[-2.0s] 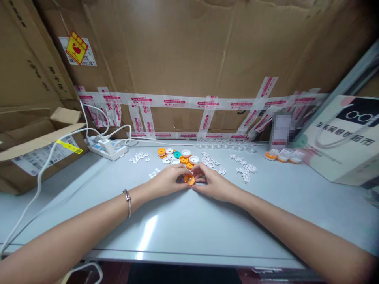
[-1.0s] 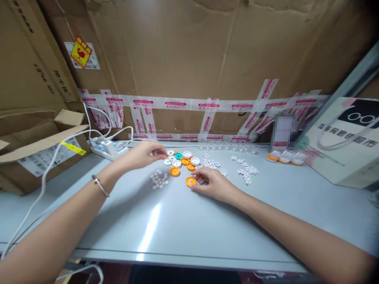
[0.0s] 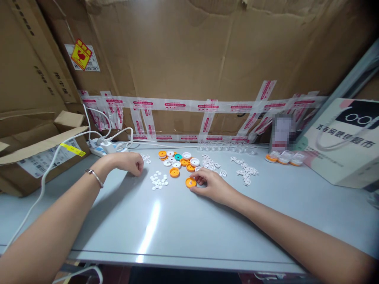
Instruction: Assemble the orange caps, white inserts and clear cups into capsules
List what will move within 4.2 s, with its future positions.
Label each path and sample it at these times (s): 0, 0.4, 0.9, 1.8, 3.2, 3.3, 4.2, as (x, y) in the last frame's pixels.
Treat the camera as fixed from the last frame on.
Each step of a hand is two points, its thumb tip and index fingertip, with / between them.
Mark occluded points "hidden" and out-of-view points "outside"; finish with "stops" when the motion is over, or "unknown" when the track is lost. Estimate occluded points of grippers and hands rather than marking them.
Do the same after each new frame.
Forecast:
small white ring gear: (141, 168) (155, 164) (189, 176) hidden (189, 180) stops
left hand: (137, 174)/(138, 175) (156, 166)/(155, 167) (186, 180)/(190, 180) (189, 185)/(189, 188) (184, 184)/(191, 183) (184, 184)/(191, 183) (160, 172)/(162, 172)

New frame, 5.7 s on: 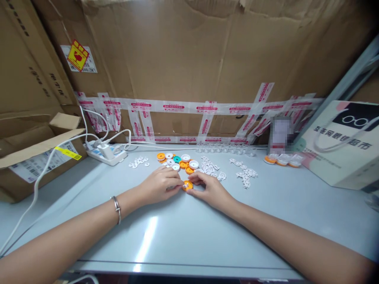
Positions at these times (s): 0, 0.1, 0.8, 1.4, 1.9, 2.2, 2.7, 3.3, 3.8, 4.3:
small white gear: hidden hidden (163, 179) (166, 180) (166, 173) (180, 176) (186, 179) (187, 185) stops
left hand: (180, 186)/(184, 187) (180, 188)/(184, 188) (165, 177)/(164, 177) (166, 180)/(170, 182) (161, 177)/(167, 180) (179, 178)/(180, 174) (183, 184)/(186, 181) (180, 191)/(186, 191) stops
right hand: (187, 191)/(187, 181) (188, 191)/(187, 181) (188, 191)/(188, 181) (188, 191)/(187, 181) (187, 189)/(189, 178) (190, 183)/(188, 178) (193, 181)/(189, 181) (192, 184)/(187, 187) (193, 184)/(187, 187) (196, 184)/(189, 189)

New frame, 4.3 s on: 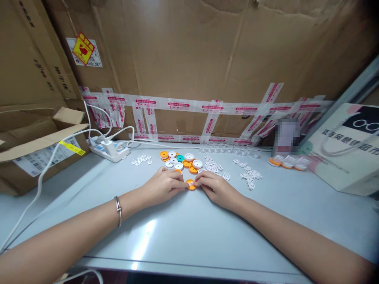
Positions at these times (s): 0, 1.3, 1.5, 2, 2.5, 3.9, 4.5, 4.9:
orange cap: (191, 185) (191, 177) (189, 174) (190, 178) (189, 178) (191, 179) (192, 187) (193, 188)
small white gear: (192, 184) (194, 177) (193, 174) hidden hidden hidden hidden hidden
round white housing: (197, 164) (199, 161) (200, 164) (192, 169) (190, 170) (191, 176) (192, 184) (193, 185)
left hand: (184, 188)/(189, 190) (194, 184)/(193, 174) (194, 179)/(192, 169) (195, 184)/(187, 166) (194, 183)/(186, 165) (192, 185)/(187, 167) (194, 193)/(193, 178) (193, 191)/(195, 180)
right hand: (201, 184)/(193, 189) (203, 160)/(200, 163) (206, 160)/(204, 163) (197, 168)/(196, 170) (195, 171)/(191, 172) (193, 182)/(195, 172) (193, 191)/(192, 184) (193, 193)/(192, 181)

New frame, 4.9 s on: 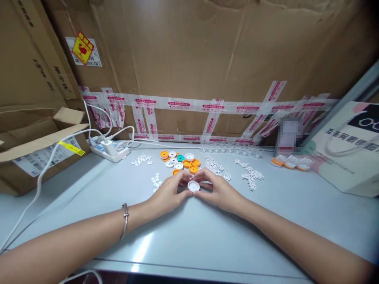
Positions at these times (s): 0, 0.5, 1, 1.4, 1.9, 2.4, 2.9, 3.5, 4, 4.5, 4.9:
flat white insert: hidden (239, 162) (219, 158) (197, 178) (190, 169) (191, 170) (195, 173) (195, 177) stops
perforated white insert: hidden hidden hidden hidden hidden (212, 173) (207, 171) (199, 179) stops
left hand: (194, 192)/(196, 181) (194, 192)/(195, 186) (193, 184)/(196, 176) (195, 183)/(197, 179) (188, 174)/(187, 174) (188, 175)/(187, 174) (187, 177)/(194, 175) (186, 181)/(198, 181) (185, 180)/(196, 181) (186, 183)/(196, 183) (186, 183)/(196, 183)
right hand: (194, 194)/(192, 182) (241, 162)/(238, 161) (225, 159)/(218, 160) (204, 179)/(195, 182) (215, 171)/(215, 171) (212, 173)/(213, 174) (206, 170)/(208, 169) (200, 176)/(198, 172) (199, 180)/(197, 175) (199, 181)/(199, 175) (199, 181)/(201, 175)

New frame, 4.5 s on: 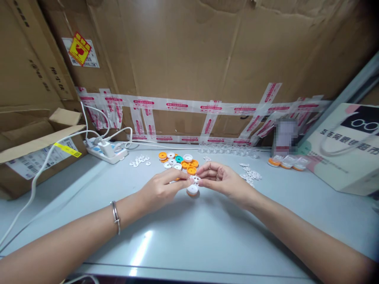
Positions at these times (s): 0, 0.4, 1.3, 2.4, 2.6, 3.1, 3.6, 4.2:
flat white insert: (193, 179) (193, 179) (193, 180) (185, 168) (188, 171) (190, 176) stops
perforated white insert: (196, 180) (196, 180) (194, 180) (186, 168) (189, 170) (191, 174) stops
perforated white insert: hidden hidden hidden (207, 164) (192, 176) stops
left hand: (184, 184)/(194, 183) (184, 184)/(194, 183) (193, 184)/(193, 178) (184, 171)/(185, 166) (186, 174)/(189, 169) (188, 177)/(191, 173) (188, 177)/(192, 175) (190, 180)/(192, 175)
right hand: (197, 181)/(197, 175) (197, 182)/(199, 176) (194, 180)/(191, 178) (208, 164)/(213, 164) (195, 178)/(189, 162) (196, 174)/(197, 172) (194, 179)/(186, 170) (194, 178)/(192, 172)

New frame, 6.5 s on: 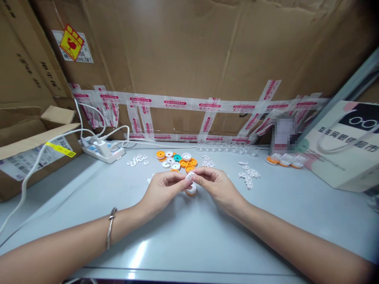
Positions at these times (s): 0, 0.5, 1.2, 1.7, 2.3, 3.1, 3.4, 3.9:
orange cap: (191, 193) (191, 192) (190, 191) (190, 190) (189, 185) (186, 177) (187, 178) (190, 182)
round white housing: (191, 189) (191, 188) (190, 187) (190, 188) (189, 181) (186, 174) (187, 175) (190, 178)
flat white insert: (190, 177) (191, 180) (191, 184) (190, 186) (189, 180) (186, 172) (187, 173) (190, 177)
perforated white insert: (191, 176) (192, 179) (191, 183) (190, 185) (189, 180) (186, 172) (187, 173) (190, 177)
perforated white insert: (191, 175) (192, 179) (191, 183) (190, 185) (189, 180) (186, 171) (187, 172) (190, 176)
clear plastic cup: hidden hidden hidden hidden (253, 152) (256, 151) (224, 140) (197, 167)
left hand: (192, 180)/(193, 184) (193, 199)/(192, 181) (193, 193)/(193, 187) (193, 193)/(194, 188) (194, 191)/(193, 178) (189, 179)/(191, 171) (191, 180)/(187, 172) (193, 184)/(195, 174)
right hand: (191, 177)/(190, 176) (192, 180)/(191, 178) (192, 183)/(191, 184) (191, 186)/(191, 187) (188, 182)/(188, 178) (255, 150)/(255, 141) (232, 137)/(234, 134) (203, 163)/(202, 158)

